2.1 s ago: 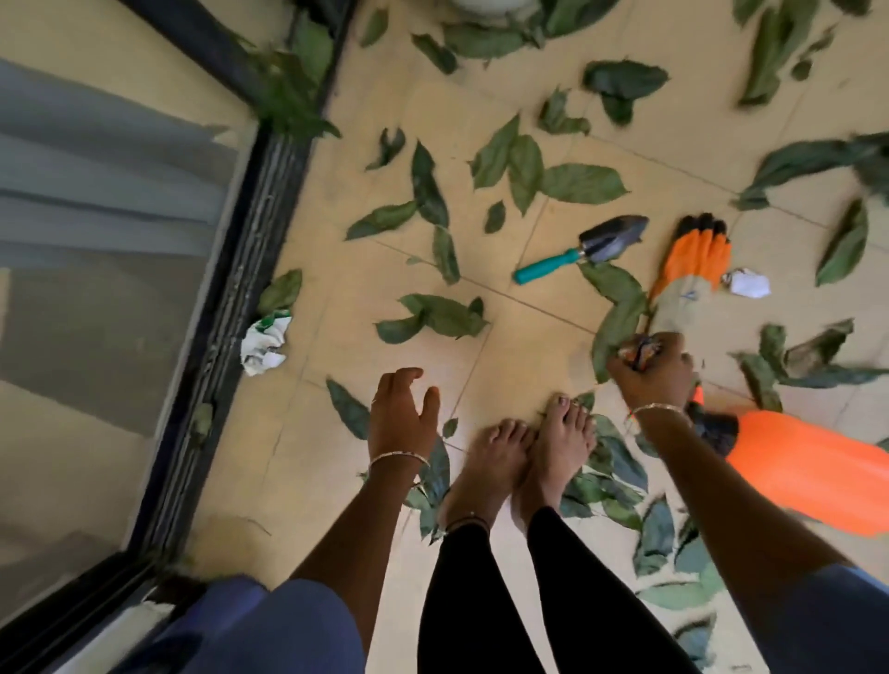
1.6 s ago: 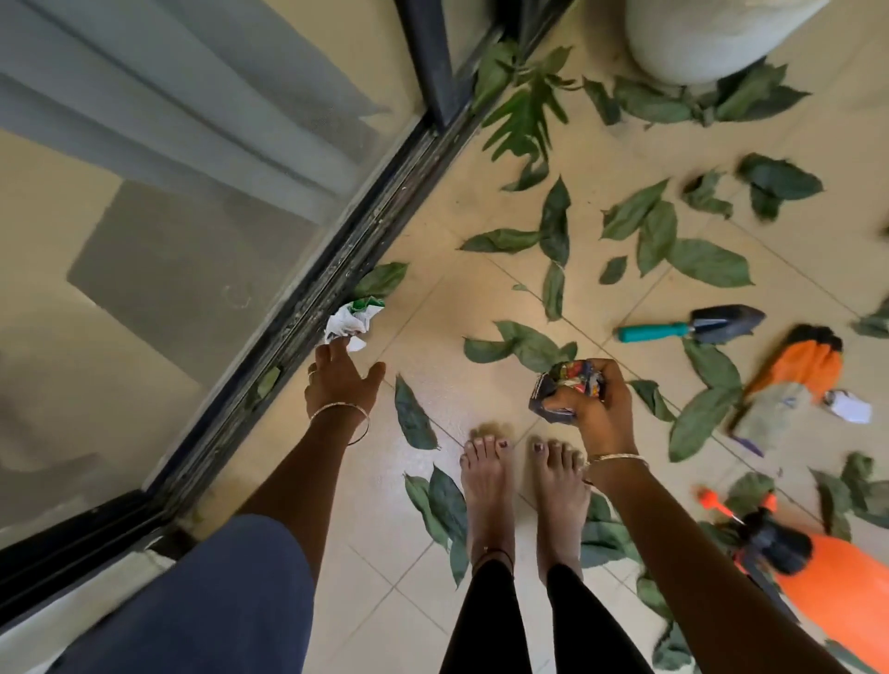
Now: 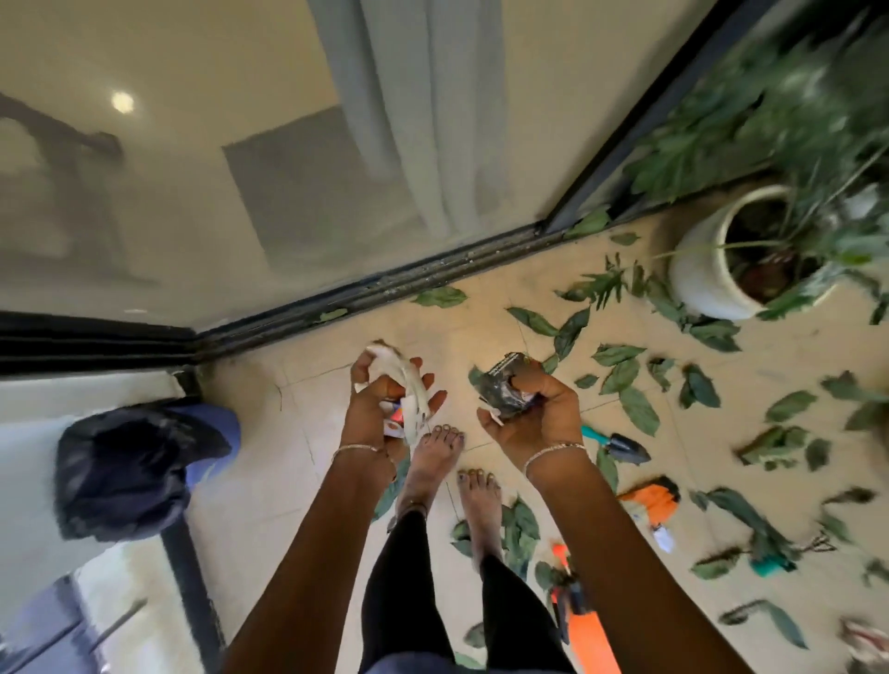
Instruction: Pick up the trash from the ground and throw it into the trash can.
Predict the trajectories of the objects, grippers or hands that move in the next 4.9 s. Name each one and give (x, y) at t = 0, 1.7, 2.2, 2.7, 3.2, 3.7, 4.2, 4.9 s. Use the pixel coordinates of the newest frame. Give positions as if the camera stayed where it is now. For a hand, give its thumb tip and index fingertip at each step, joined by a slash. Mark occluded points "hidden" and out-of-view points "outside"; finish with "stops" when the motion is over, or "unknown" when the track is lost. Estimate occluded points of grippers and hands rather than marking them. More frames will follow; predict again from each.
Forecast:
white and green crumpled wrapper: (400, 391) outside (131, 513) (153, 489) (153, 489) (153, 489) hidden hidden
left hand: (394, 377)/(400, 353) outside outside outside outside unknown

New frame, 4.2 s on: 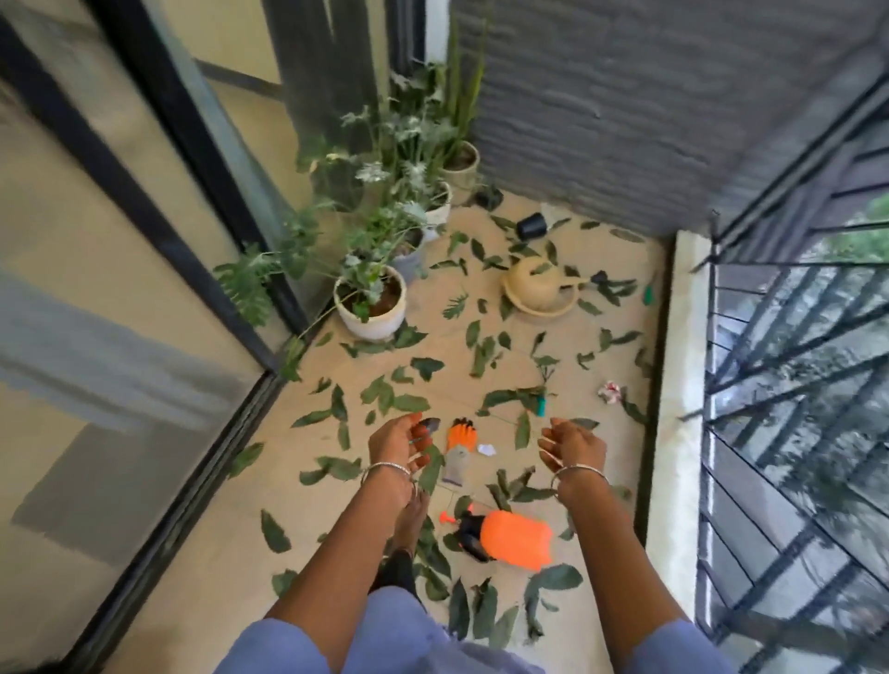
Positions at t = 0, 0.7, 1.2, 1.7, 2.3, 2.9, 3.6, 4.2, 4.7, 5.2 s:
small lavender-white crumpled paper: (486, 450) (486, 450) (486, 450) (488, 452) (512, 402) (543, 349) (551, 341) (550, 331) (560, 254) (467, 218)
red and white crumpled wrapper: (610, 393) (610, 393) (610, 393) (610, 393) (610, 393) (610, 393) (608, 386) (580, 355) (630, 272) (610, 230)
orange spray bottle: (511, 539) (511, 539) (510, 549) (499, 561) (510, 501) (521, 504) stops
left hand: (416, 420)/(421, 422) (467, 383)/(466, 389) (483, 446)/(485, 440) (485, 453)/(488, 445) (514, 401)/(521, 395) (547, 344)/(555, 338) (560, 333)/(561, 334) (559, 322)/(560, 321) (570, 236)/(572, 237) (471, 183)/(478, 185)
right hand: (555, 431)/(550, 427) (538, 426)/(534, 431) (531, 475)/(530, 469) (541, 482)/(540, 478) (564, 446)/(564, 441) (614, 404)/(612, 403) (601, 385)/(616, 382) (586, 346)/(587, 346) (646, 260)/(634, 263) (623, 204)/(606, 211)

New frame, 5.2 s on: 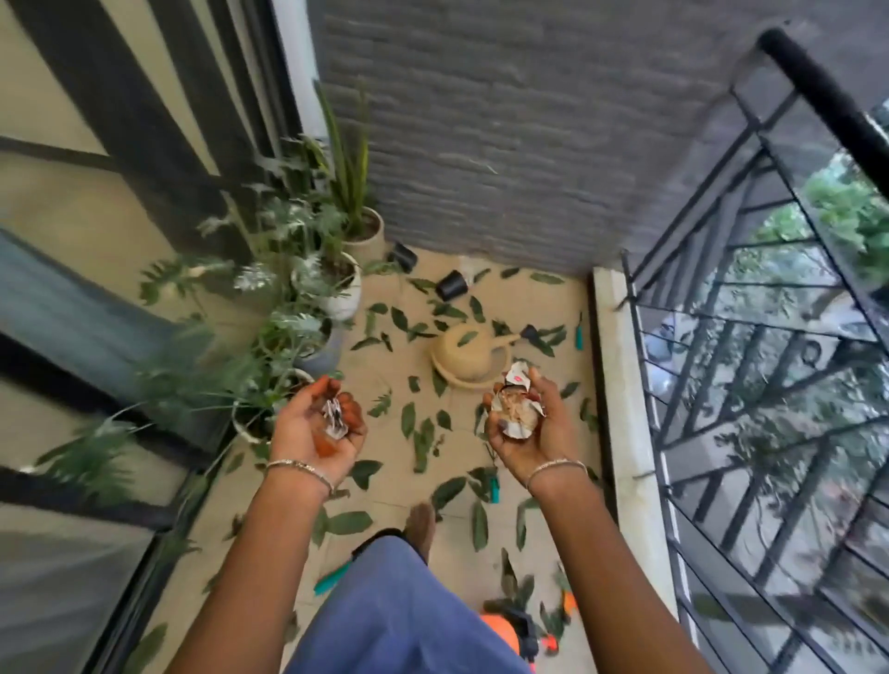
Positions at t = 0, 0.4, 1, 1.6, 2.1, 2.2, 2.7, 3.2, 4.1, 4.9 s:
small lavender-white crumpled paper: (333, 417) (91, 522) outside hidden hidden hidden hidden hidden hidden hidden
red and white crumpled wrapper: (517, 403) (311, 426) outside hidden hidden hidden hidden hidden hidden hidden
left hand: (329, 375)/(337, 383) (57, 484)/(58, 493) unknown
right hand: (525, 373)/(508, 377) (302, 387)/(286, 397) outside unknown

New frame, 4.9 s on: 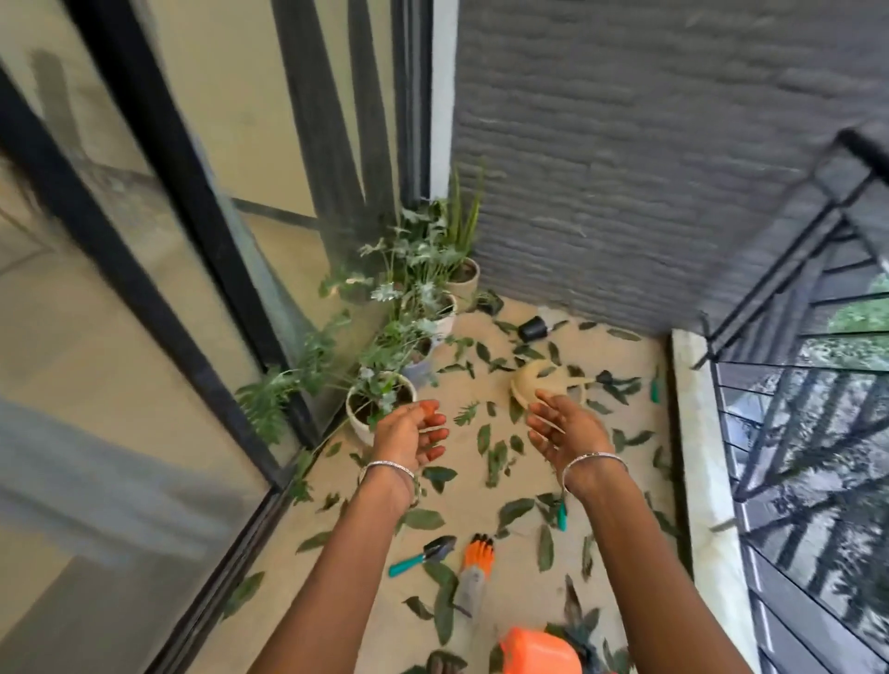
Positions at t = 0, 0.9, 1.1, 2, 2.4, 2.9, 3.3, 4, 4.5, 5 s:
orange, blue and white crumpled wrapper: hidden hidden hidden (548, 319) (548, 319) (548, 319) (548, 320) (575, 329) (591, 317) (642, 283)
left hand: (432, 409)/(438, 406) (571, 270)/(576, 269) (580, 238)/(583, 237) (566, 212)/(568, 210) (563, 237)/(565, 234) (546, 276)/(549, 275) (532, 303)/(533, 305) (543, 310)/(544, 309) (587, 311)/(587, 313) (646, 289)/(651, 295)
right hand: (544, 398)/(533, 395) (659, 282)/(650, 282) (660, 253)/(653, 253) (628, 230)/(621, 232) (618, 260)/(613, 263) (575, 307)/(573, 306) (545, 322)/(548, 324) (570, 330)/(571, 334) (589, 324)/(595, 327) (648, 292)/(651, 291)

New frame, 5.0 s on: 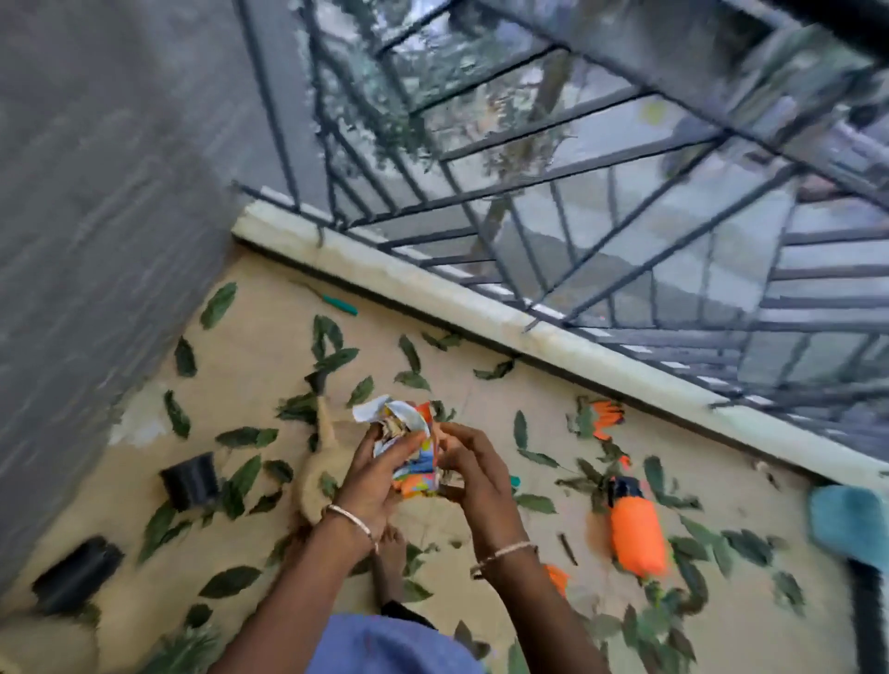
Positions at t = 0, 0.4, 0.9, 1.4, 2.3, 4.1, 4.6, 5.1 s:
orange, blue and white crumpled wrapper: (406, 445) (495, 479) (700, 670) outside outside (810, 484) (838, 506) (869, 529)
small white paper wad: (761, 467) (761, 467) (761, 467) (761, 467) (761, 467) (761, 467) (805, 518) (863, 588)
left hand: (421, 439)/(416, 416) (535, 477)/(529, 461) outside/(744, 666) outside outside (824, 487)/(826, 484) unknown
right hand: (448, 448)/(435, 434) (609, 584)/(598, 567) outside outside outside (797, 507)/(798, 500) (761, 482)/(756, 473) (862, 575)/(865, 574)

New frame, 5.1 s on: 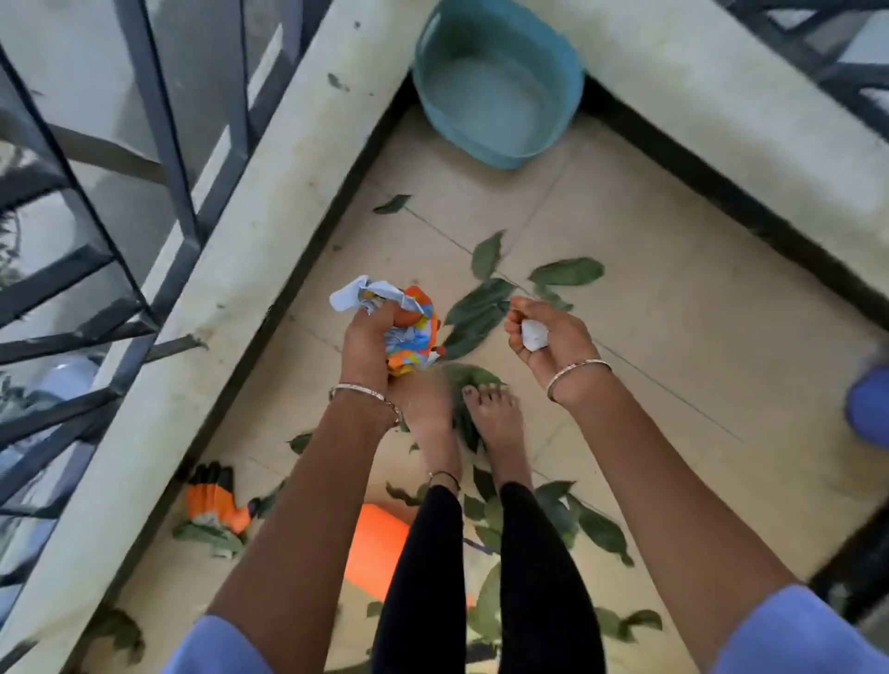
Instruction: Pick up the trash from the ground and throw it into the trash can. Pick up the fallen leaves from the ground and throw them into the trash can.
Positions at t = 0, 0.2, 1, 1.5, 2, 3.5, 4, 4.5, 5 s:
orange, blue and white crumpled wrapper: (396, 327) (496, 352) outside outside outside outside hidden hidden hidden
small white paper wad: (533, 333) (678, 372) outside outside hidden hidden hidden hidden hidden
thin twig: hidden hidden hidden hidden hidden (888, 521) (888, 521) (863, 503) (880, 526)
left hand: (412, 300)/(413, 297) (543, 360)/(542, 347) outside outside outside outside (872, 499)/(867, 508) (860, 491)/(860, 498) (866, 491)/(848, 498)
right hand: (517, 306)/(515, 306) (678, 330)/(672, 328) outside outside outside outside (815, 511)/(829, 512) (836, 500)/(838, 497) (834, 518)/(846, 517)

